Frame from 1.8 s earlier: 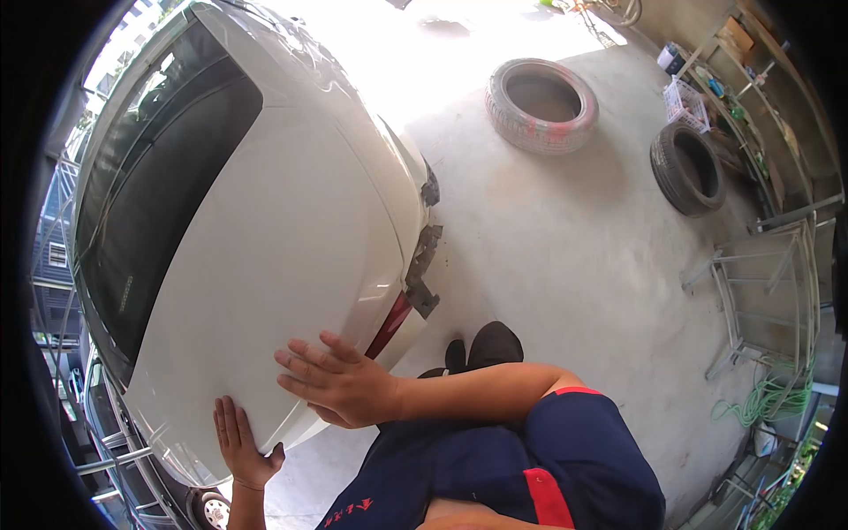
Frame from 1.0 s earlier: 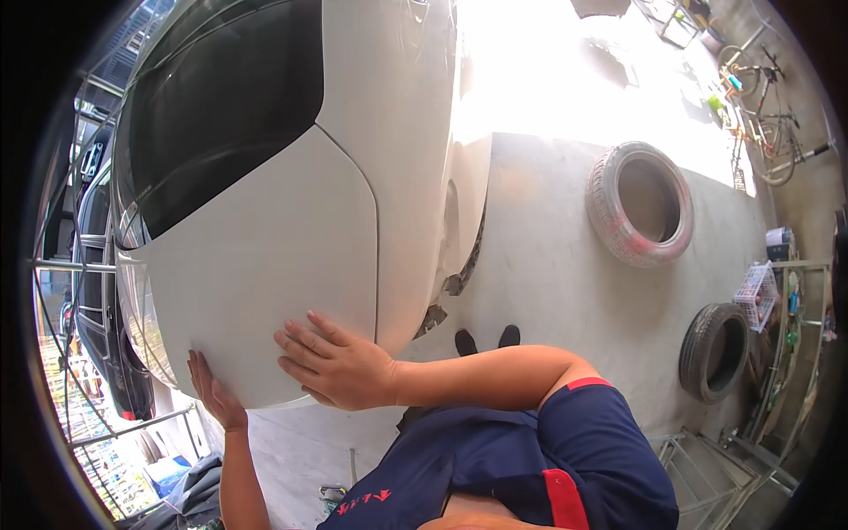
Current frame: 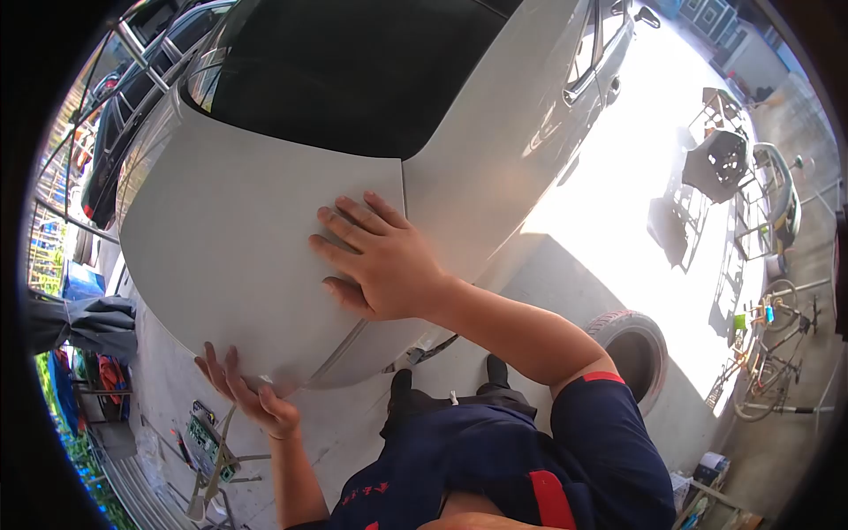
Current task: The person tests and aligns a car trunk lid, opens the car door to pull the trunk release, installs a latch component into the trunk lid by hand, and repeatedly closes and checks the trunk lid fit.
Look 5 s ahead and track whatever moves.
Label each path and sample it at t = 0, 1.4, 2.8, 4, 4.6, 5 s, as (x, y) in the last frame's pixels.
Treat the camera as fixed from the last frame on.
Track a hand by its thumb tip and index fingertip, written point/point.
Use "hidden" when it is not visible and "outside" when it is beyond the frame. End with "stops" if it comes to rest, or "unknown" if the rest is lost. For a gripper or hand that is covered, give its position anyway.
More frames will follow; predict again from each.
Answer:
white car trunk lid: (252, 245) (267, 195) (180, 224) (202, 264) (215, 282) (171, 297)
left hand: (261, 385)/(230, 343) (259, 353)/(221, 317) (227, 365)/(216, 332) (140, 295)/(141, 262) (143, 301)/(145, 267) (133, 306)/(133, 275)
right hand: (334, 280)/(321, 243) (341, 227)/(328, 202) (267, 323)/(225, 286) (203, 368)/(211, 338) (215, 368)/(216, 345) (156, 335)/(164, 316)

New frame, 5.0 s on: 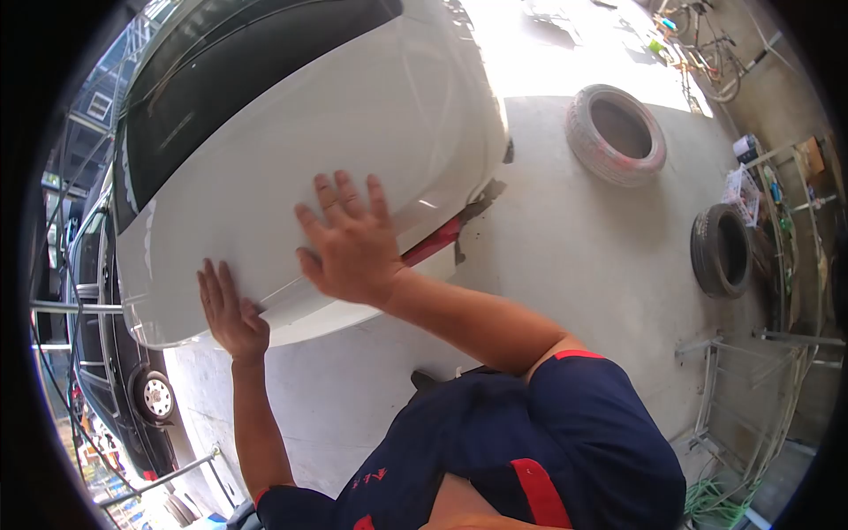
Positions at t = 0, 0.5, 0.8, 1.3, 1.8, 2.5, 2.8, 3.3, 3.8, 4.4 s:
white car trunk lid: (305, 179) (167, 285) (158, 289) (125, 309) (131, 310) (135, 317) (136, 320) (143, 317) (179, 347) (309, 273)
left hand: (243, 294)/(223, 259) (151, 337)/(138, 318) (152, 341)/(139, 320) (122, 337)/(114, 318) (128, 341)/(118, 326) (133, 343)/(122, 329) (129, 353)/(117, 337) (149, 357)/(134, 339) (196, 363)/(176, 337) (282, 316)/(285, 273)
right hand: (308, 249)/(307, 207) (287, 253)/(290, 214) (254, 258)/(260, 217) (157, 318)/(150, 292) (166, 326)/(161, 302) (169, 334)/(162, 310) (166, 330)/(158, 307) (173, 341)/(168, 315) (185, 357)/(172, 338) (410, 371)/(411, 361)

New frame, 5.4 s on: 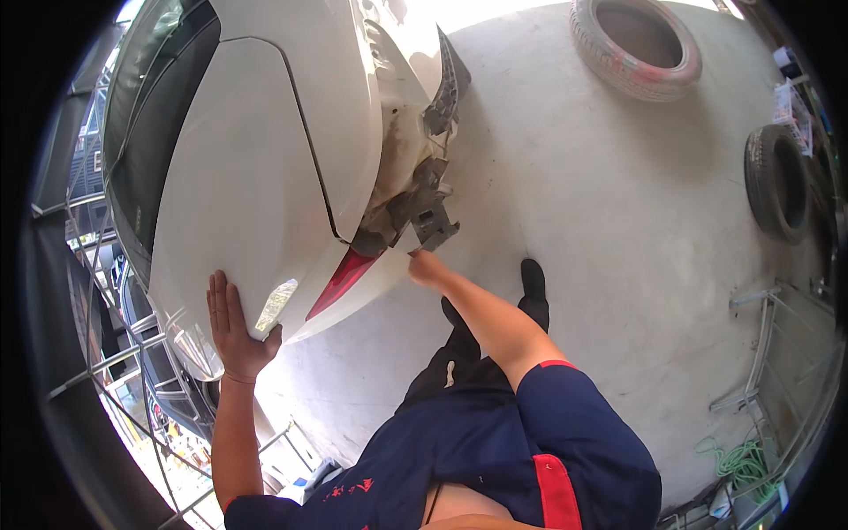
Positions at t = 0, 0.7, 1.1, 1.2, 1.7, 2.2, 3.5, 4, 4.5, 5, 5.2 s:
left hand: (273, 319)/(230, 279) (275, 360)/(239, 340) (396, 488)/(392, 480) (395, 493)/(393, 487) (331, 469)/(332, 464) (324, 457)/(329, 455) (182, 311)/(185, 311) (158, 235)/(160, 233) (157, 203)/(159, 205) (149, 127)/(151, 125) (147, 110)/(147, 106)
right hand: (411, 263)/(404, 262) (421, 272)/(419, 264) (502, 377)/(507, 378) (474, 400)/(480, 399) (326, 375)/(329, 370) (252, 384)/(255, 378) (220, 321)/(223, 322) (186, 264)/(189, 267) (165, 167)/(168, 165) (179, 162)/(180, 164) (167, 139)/(168, 141)

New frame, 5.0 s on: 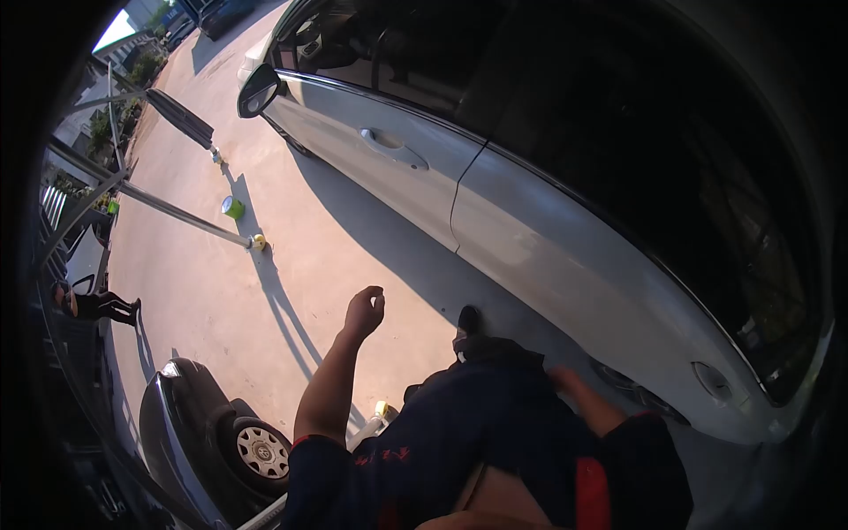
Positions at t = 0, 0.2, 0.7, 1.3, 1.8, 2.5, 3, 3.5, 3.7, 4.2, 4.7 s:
white car driver's door: (371, 119) (371, 119) (384, 105) (357, 113) (247, 217) (313, 177) (313, 177) (313, 177) (313, 177) hidden hidden
left hand: (381, 295)/(381, 289) (384, 215)/(382, 199) (404, 146)/(397, 142) (378, 172)/(373, 168) (231, 305)/(241, 302) (366, 143)/(366, 138) (374, 84)/(374, 77) (376, 84)/(377, 77) (397, 134)/(398, 134) (419, 242)/(422, 244) (497, 318)/(497, 311)
right hand: (544, 375)/(543, 379) (527, 323)/(526, 328) (458, 406)/(459, 410) (530, 275)/(529, 273) (517, 154)/(515, 150) (532, 130)/(517, 149) (549, 144)/(549, 157) (544, 144)/(542, 158) (534, 139)/(525, 152) (395, 384)/(400, 393) (351, 410)/(349, 406)

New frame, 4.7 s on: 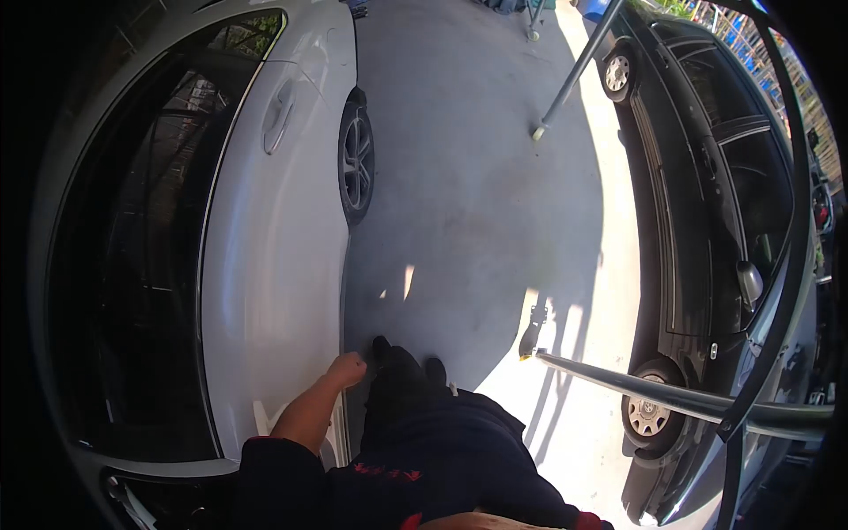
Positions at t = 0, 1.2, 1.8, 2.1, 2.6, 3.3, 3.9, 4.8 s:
left hand: (363, 362)/(359, 364) (391, 76)/(389, 81) outside outside outside outside outside outside
right hand: (547, 410)/(546, 411) (523, 117)/(522, 122) outside outside outside outside outside outside

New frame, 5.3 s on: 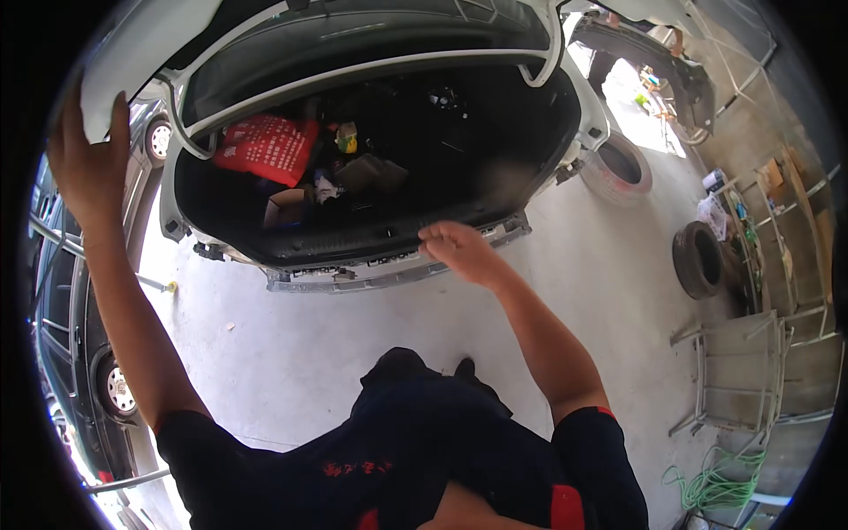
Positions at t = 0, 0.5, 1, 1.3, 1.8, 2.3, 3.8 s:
white car trunk lid: (225, 20) outside outside outside outside outside outside
right hand: (431, 244)/(424, 239) (530, 386)/(529, 386) (470, 311)/(467, 313) (470, 315)/(466, 317) (488, 307)/(486, 309) (476, 306)/(474, 312) (187, 132)/(208, 113)

